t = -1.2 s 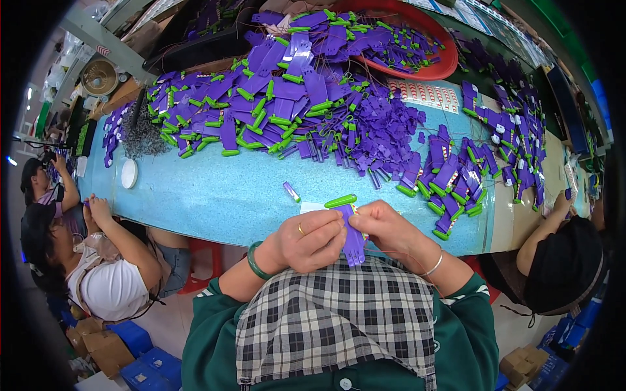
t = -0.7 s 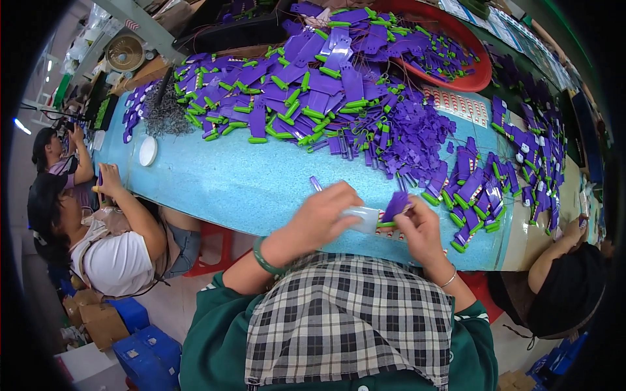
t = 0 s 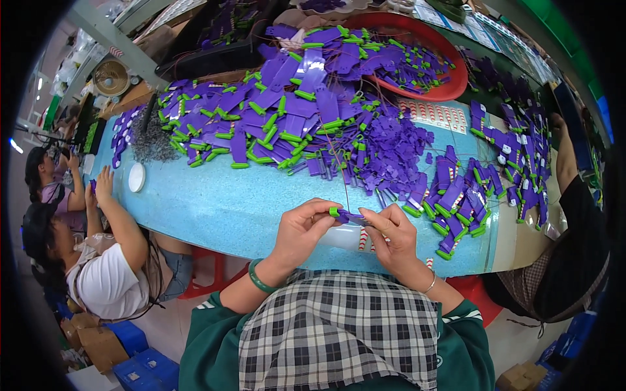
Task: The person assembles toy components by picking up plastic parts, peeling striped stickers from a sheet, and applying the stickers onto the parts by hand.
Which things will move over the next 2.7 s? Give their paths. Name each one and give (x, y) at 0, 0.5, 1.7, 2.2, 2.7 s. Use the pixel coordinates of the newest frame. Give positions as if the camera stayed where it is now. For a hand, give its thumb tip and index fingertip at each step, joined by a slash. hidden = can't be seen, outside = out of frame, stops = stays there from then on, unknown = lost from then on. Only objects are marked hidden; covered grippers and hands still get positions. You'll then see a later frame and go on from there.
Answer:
purple plastic toy part with green end: (347, 216) (347, 244) (309, 206) (356, 225) (362, 229)
left hand: (334, 220)/(341, 207) (350, 248)/(352, 240) (314, 203)/(322, 198) (360, 235)/(354, 229) (369, 234)/(366, 237)
right hand: (369, 229)/(361, 210) (363, 255)/(354, 228) (396, 191)/(392, 183) (365, 224)/(372, 212) (370, 223)/(374, 220)

